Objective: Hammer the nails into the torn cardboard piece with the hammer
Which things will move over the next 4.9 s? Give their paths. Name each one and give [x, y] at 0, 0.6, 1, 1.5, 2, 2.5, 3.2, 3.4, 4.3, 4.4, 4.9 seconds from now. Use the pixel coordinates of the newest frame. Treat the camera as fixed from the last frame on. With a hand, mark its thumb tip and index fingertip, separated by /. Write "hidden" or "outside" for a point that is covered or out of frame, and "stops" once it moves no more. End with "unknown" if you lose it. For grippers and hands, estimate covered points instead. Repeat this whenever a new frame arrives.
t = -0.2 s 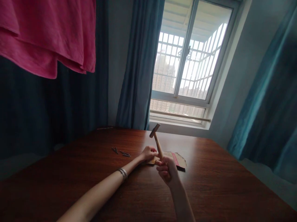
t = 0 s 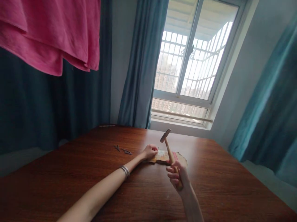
wooden-handled hammer: [170, 154] [169, 160] stops

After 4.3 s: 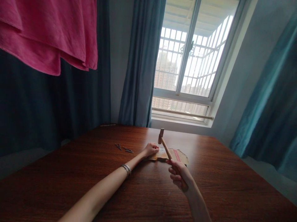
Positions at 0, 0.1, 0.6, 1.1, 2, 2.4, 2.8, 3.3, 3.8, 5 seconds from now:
wooden-handled hammer: [169, 156] [169, 157] [169, 156] [169, 157] [197, 165] [195, 165] [195, 165] [196, 169] stops
left hand: [158, 149]/[159, 150] [158, 149]/[159, 150] [158, 149]/[159, 150] [158, 150]/[159, 150] [158, 150]/[159, 150] [158, 150]/[159, 150] [157, 149]/[159, 150] [157, 149]/[159, 150] [153, 145]/[155, 145] [117, 150]/[113, 150]
right hand: [171, 160]/[167, 162] [170, 160]/[167, 162] [171, 160]/[167, 162] [171, 160]/[167, 162] [197, 172]/[195, 170] [196, 173]/[195, 170] [197, 175]/[198, 175] [171, 150]/[169, 149] [168, 151]/[167, 151] [168, 151]/[167, 152]

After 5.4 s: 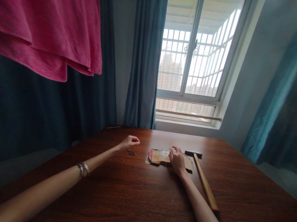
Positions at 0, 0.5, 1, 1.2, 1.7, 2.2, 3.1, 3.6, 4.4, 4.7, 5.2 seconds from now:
wooden-handled hammer: [202, 175] [202, 175] [202, 175] [202, 175] [202, 175] [202, 175] [202, 175] [203, 174] [179, 162] [177, 162] [176, 162]
small metal nail: [139, 143] [163, 150] [165, 148] [164, 149] stops
left hand: [140, 143]/[139, 144] [163, 152]/[162, 153] [160, 146]/[161, 146] [158, 143]/[160, 141] [158, 146]/[162, 144] [164, 149]/[164, 147] [163, 150]/[164, 150] stops
right hand: [170, 153]/[169, 149] [164, 151]/[162, 150] [165, 147]/[164, 147] [165, 148]/[163, 148] [164, 149]/[162, 149] [164, 150]/[163, 150] [188, 157]/[187, 155] [207, 187]/[208, 191] [187, 174]/[183, 176] [185, 174]/[183, 180] [183, 174]/[184, 183]

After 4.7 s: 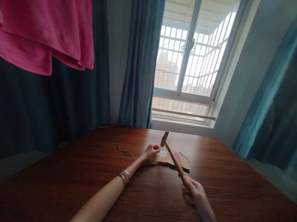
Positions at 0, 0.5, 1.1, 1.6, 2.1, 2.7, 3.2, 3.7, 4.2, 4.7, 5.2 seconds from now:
wooden-handled hammer: [176, 163] [175, 163] [175, 164] [175, 163] [175, 164] [197, 168] [209, 176] [207, 176] stops
left hand: [161, 150]/[161, 150] [161, 150]/[160, 151] [161, 150]/[160, 152] [161, 151]/[160, 151] [160, 151]/[160, 152] [160, 151]/[160, 151] [160, 151]/[160, 151] [159, 152]/[160, 151] [160, 152]/[160, 151] [157, 151]/[161, 148] [151, 145]/[153, 145]
right hand: [184, 176]/[182, 181] [183, 175]/[184, 184] [182, 175]/[183, 184] [182, 175]/[183, 183] [182, 175]/[183, 185] [199, 183]/[200, 181] [215, 193]/[218, 191] [213, 193]/[216, 191] [214, 197]/[215, 193] [176, 154]/[172, 153] [171, 155]/[170, 156]

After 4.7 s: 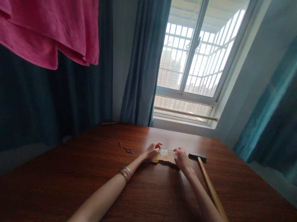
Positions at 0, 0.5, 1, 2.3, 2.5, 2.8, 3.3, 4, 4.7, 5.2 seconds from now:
small metal nail: [120, 145] [120, 145] [121, 145] [157, 142] [164, 147] [166, 148] [164, 148] stops
left hand: [158, 150]/[162, 147] [152, 143]/[154, 143] [122, 144]/[119, 142] [156, 144]/[155, 145] [164, 149]/[163, 150] [165, 149]/[164, 150] [161, 143]/[162, 142] [164, 148]/[164, 147] stops
right hand: [177, 153]/[174, 152] [173, 154]/[171, 155] [173, 154]/[171, 155] [169, 148]/[166, 147] [167, 148]/[164, 148] [168, 148]/[166, 148] [165, 147]/[163, 147] [165, 149]/[163, 149] [164, 150]/[163, 151] [209, 176]/[210, 174]

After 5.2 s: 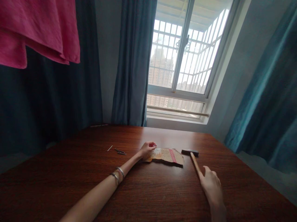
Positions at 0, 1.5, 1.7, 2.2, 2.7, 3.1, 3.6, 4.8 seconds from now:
wooden-handled hammer: [199, 171] [169, 159] [166, 161] [166, 162] [165, 161] [165, 162] [167, 162] [200, 170]
right hand: [199, 169]/[201, 167] [170, 169]/[170, 174] [168, 169]/[169, 174] [167, 170]/[166, 173] [166, 170]/[166, 173] [167, 170]/[166, 172] [169, 171]/[168, 174] [206, 186]/[206, 179]

